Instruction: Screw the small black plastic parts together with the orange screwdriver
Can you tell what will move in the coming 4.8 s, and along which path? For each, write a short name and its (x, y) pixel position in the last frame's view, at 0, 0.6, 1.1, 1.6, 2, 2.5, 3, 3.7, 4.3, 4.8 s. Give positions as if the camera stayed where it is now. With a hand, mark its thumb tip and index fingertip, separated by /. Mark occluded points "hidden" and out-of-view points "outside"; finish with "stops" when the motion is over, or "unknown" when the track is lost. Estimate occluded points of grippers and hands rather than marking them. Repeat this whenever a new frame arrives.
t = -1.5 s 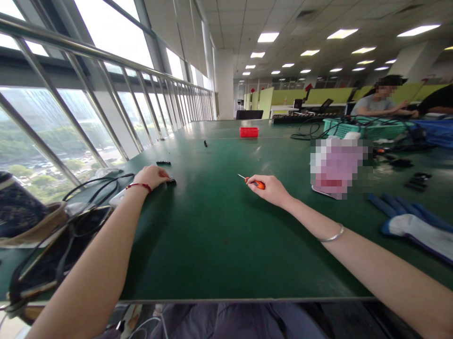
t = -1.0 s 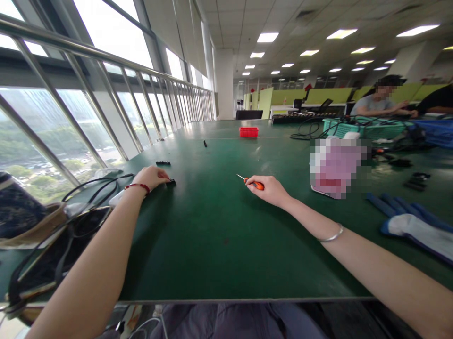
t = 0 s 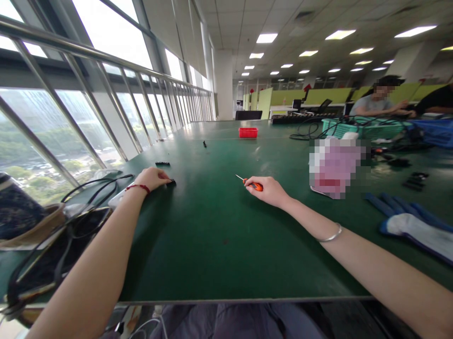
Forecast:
orange and black screwdriver: (252, 184) (253, 180) (260, 164) (264, 169) (264, 171) (249, 164) stops
small black plastic part: (171, 184) (172, 184) (225, 188) (242, 192) stops
left hand: (171, 182)/(167, 182) (171, 182)/(170, 183) (224, 187)/(224, 190) (240, 194)/(240, 196) (241, 194)/(240, 196) (240, 193)/(240, 194) stops
right hand: (249, 189)/(245, 188) (250, 184)/(245, 183) (262, 161)/(261, 161) (264, 157)/(268, 166) (265, 158)/(268, 167) (243, 154)/(246, 150) (252, 149)/(252, 151) (253, 156)/(250, 152) (249, 150)/(252, 156) (246, 152)/(250, 156)

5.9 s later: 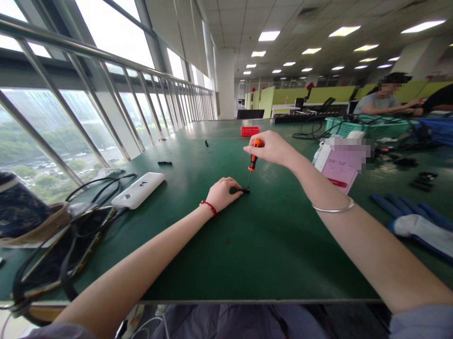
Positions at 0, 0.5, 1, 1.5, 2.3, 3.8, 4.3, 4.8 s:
orange and black screwdriver: (253, 162) (247, 164) (246, 164) (245, 164) (242, 164) (245, 164) (248, 163) (251, 183)
right hand: (244, 150)/(252, 155) (239, 152)/(246, 157) (239, 151)/(244, 149) (235, 152)/(243, 157) (235, 154)/(240, 154) (236, 153)/(243, 156) (243, 152)/(246, 158) (254, 187)/(248, 187)

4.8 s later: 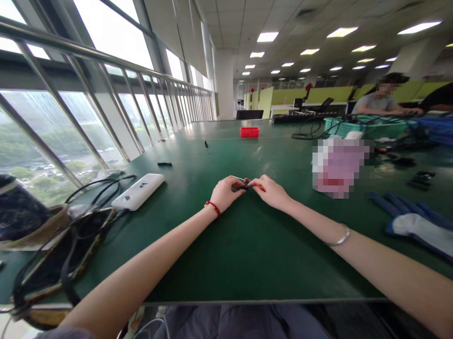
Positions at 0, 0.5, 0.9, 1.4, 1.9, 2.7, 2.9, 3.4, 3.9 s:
orange and black screwdriver: (251, 184) (251, 186) (251, 187) (252, 187) (250, 186) (271, 175) stops
right hand: (254, 188)/(248, 187) (250, 194)/(248, 191) (250, 195)/(249, 192) (248, 195)/(248, 192) (248, 195)/(248, 192) (273, 162)/(275, 172) stops

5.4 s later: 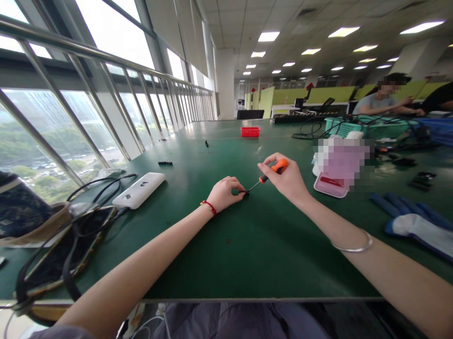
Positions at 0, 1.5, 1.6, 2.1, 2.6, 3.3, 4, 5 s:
orange and black screwdriver: (268, 174) (268, 181) (268, 181) (267, 182) (267, 183) (266, 184) (266, 182) (270, 169)
small black plastic part: (243, 193) (176, 174) (177, 180) (175, 180) (176, 181) (177, 181) (178, 180) (245, 193)
left hand: (243, 194)/(245, 194) (180, 175)/(177, 175) (179, 179)/(175, 179) (177, 174)/(170, 176) (178, 177)/(171, 178) (177, 177)/(172, 178) (173, 179)/(174, 180) (245, 195)/(245, 196)
right hand: (262, 168)/(267, 167) (262, 183)/(262, 184) (262, 184)/(262, 184) (262, 185)/(262, 186) (262, 185)/(261, 186) (262, 187)/(261, 187) (260, 185)/(260, 186) (266, 161)/(272, 166)

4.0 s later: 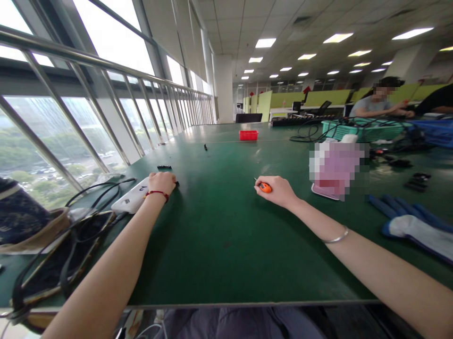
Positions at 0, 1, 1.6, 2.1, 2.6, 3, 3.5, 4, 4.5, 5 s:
orange and black screwdriver: (263, 186) (266, 173) (263, 176) (256, 166) (259, 169) stops
small black plastic part: (176, 185) (243, 197) stops
left hand: (172, 183)/(173, 185) (243, 199)/(242, 200) (242, 198)/(242, 200) (243, 201)/(243, 192) (244, 199)/(242, 198) (244, 199)/(242, 198) (244, 199)/(244, 198) (242, 195)/(246, 196) (242, 195)/(246, 196) (242, 200)/(241, 197)
right hand: (258, 189)/(257, 189) (262, 165)/(268, 170) (258, 170)/(264, 174) (251, 152)/(258, 162) (255, 156)/(260, 165) (254, 157)/(260, 167) (254, 152)/(257, 168) (252, 154)/(257, 162) (253, 155)/(256, 160) (254, 159)/(253, 156)

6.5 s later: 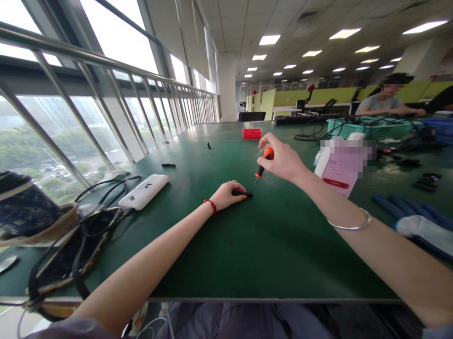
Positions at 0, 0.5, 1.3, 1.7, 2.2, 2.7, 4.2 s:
right hand: (259, 159)/(258, 152) (257, 156)/(261, 161) (259, 158)/(260, 156) (259, 159)/(258, 152) (254, 157)/(259, 158) (251, 158)/(258, 160) (251, 162)/(256, 169)

